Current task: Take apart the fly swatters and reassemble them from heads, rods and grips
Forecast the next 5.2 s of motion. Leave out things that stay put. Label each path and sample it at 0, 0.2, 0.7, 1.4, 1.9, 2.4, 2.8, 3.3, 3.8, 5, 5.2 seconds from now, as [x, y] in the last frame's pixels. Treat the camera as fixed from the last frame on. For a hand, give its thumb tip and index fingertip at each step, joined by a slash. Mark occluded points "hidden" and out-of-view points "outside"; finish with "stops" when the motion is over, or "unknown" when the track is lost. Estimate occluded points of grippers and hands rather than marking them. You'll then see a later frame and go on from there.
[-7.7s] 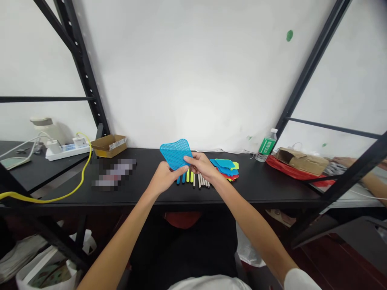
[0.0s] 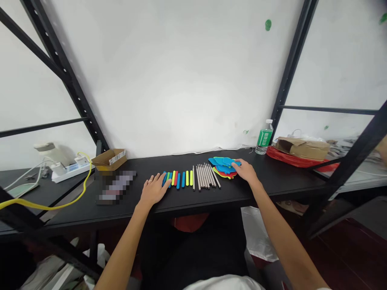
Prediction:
blue swatter grip: [164, 179] [164, 179] [164, 179] [161, 179] [161, 177] [171, 168] [180, 170] [185, 173] [187, 173] [193, 174] [194, 174]
silver metal rod: [216, 178] [216, 178] [216, 178] [217, 178] [215, 175] [222, 161] stops
right hand: [234, 164]/[235, 162] [230, 160]/[229, 160] [216, 176]/[222, 182] [219, 181]/[222, 185] [214, 177]/[220, 180] [215, 166]/[216, 165] [216, 159]/[212, 161] [214, 159]/[210, 163] stops

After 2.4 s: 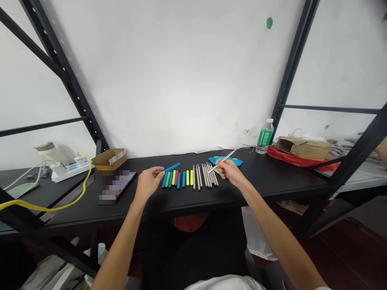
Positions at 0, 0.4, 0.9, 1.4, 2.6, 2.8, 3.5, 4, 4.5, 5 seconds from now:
blue swatter grip: [172, 168] [181, 169] [187, 172] [188, 173] [195, 173] [196, 173] [199, 175] [180, 174] [179, 177] [178, 178]
silver metal rod: [223, 160] [222, 161] [218, 162] [218, 162] [220, 161] [220, 161] [213, 165] [197, 167] [197, 174] [198, 175]
left hand: [164, 172]/[164, 170] [172, 171]/[173, 169] [177, 173]/[178, 172] [179, 172]/[179, 172] [188, 180]/[188, 177] [189, 180]/[189, 178] [194, 181]/[194, 179] [182, 177]/[183, 176] [183, 180]/[185, 182] [183, 182]/[186, 182]
right hand: [216, 165]/[217, 165] [217, 159]/[213, 160] [215, 158]/[211, 162] [215, 158]/[211, 162] [215, 158]/[211, 162] [214, 158]/[210, 163] [204, 165]/[200, 172] [210, 162]/[207, 162] [205, 171]/[204, 173] [205, 171]/[208, 180]

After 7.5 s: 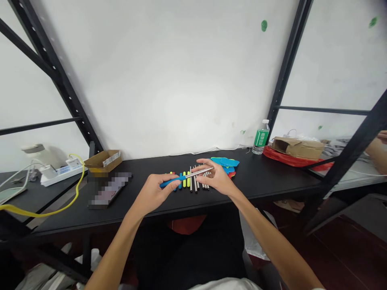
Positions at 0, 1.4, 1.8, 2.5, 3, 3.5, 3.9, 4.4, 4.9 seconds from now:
blue mesh swatter head: [226, 162] [227, 162] [227, 163] [241, 160] [247, 161] [246, 161] [244, 161] [229, 159] [222, 159]
blue swatter grip: [172, 181] [172, 180] [173, 180] [174, 181] [171, 176] [169, 174] [169, 173] [171, 176] [172, 177]
silver metal rod: [198, 172] [198, 171] [199, 172] [200, 172] [195, 165] [189, 161] [190, 162] [194, 167] [195, 167]
left hand: [181, 182]/[183, 180] [180, 181]/[182, 182] [181, 181]/[182, 183] [181, 182]/[183, 183] [178, 177]/[180, 172] [173, 174]/[176, 169] [173, 175]/[177, 169] [175, 177]/[179, 171] [177, 178]/[181, 173]
right hand: [197, 178]/[196, 162] [229, 166]/[237, 159] [231, 168]/[239, 160] [239, 159]/[242, 162] [250, 161]/[251, 159] [249, 168]/[252, 167] [245, 156]/[246, 154] [234, 149]/[234, 149] [229, 150]/[229, 150]

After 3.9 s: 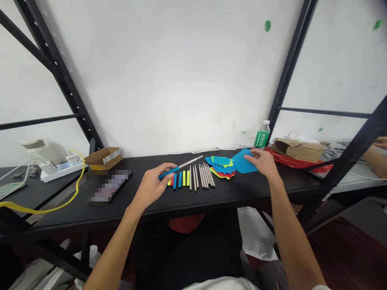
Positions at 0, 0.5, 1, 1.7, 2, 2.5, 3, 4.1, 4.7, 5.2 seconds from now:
blue mesh swatter head: [244, 161] [229, 158] [222, 159] [223, 158] [222, 158] [222, 158] [222, 159] [219, 160] [218, 161] [217, 163]
silver metal rod: [190, 161] [194, 166] [195, 166] [195, 166] [195, 167] [194, 167] [194, 169] [193, 170] stops
left hand: [173, 173]/[177, 168] [175, 175]/[179, 170] [177, 176]/[181, 171] [176, 175]/[180, 170] [176, 176]/[179, 171] [177, 177]/[180, 172] [177, 178]/[180, 173] stops
right hand: [245, 156]/[246, 154] [234, 149]/[234, 149] [229, 149]/[229, 150] [230, 148]/[230, 149] [229, 149]/[229, 149] [229, 149]/[230, 149] [229, 149]/[228, 150] [226, 151]/[224, 151] [223, 153]/[222, 153] [220, 155]/[218, 154]

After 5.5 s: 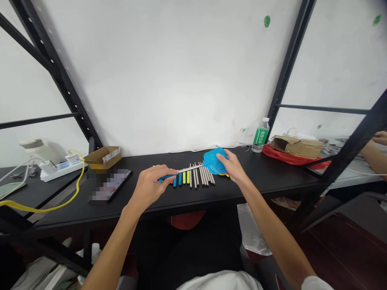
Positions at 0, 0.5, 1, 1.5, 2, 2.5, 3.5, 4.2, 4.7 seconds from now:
blue mesh swatter head: [215, 161] [220, 157] [215, 159] [163, 157] [164, 160] [160, 160] stops
blue swatter grip: [168, 176] [170, 173] [166, 174] [142, 173] [148, 180] [150, 177] hidden hidden hidden
silver metal rod: [190, 168] [193, 165] [189, 167] [151, 165] [154, 171] stops
blue swatter grip: hidden hidden hidden [160, 178] [160, 178] [160, 178] [161, 177] [162, 171] [169, 168]
silver metal rod: hidden hidden hidden [211, 174] [211, 174] [211, 174] [212, 175] [208, 162] [224, 157]
left hand: [175, 176]/[179, 174] [170, 172]/[167, 182] [173, 175]/[173, 175] [142, 172]/[142, 170] [148, 180]/[145, 180] [156, 177]/[153, 179] [160, 183]/[156, 186] [156, 177]/[154, 179] [159, 172]/[162, 170]
right hand: [217, 154]/[217, 153] [224, 149]/[225, 146] [219, 151]/[218, 150] [218, 152]/[217, 151] [215, 155]/[214, 156] [213, 170]/[216, 174] [215, 178]/[218, 179] [211, 165]/[221, 170] [214, 159]/[212, 161]

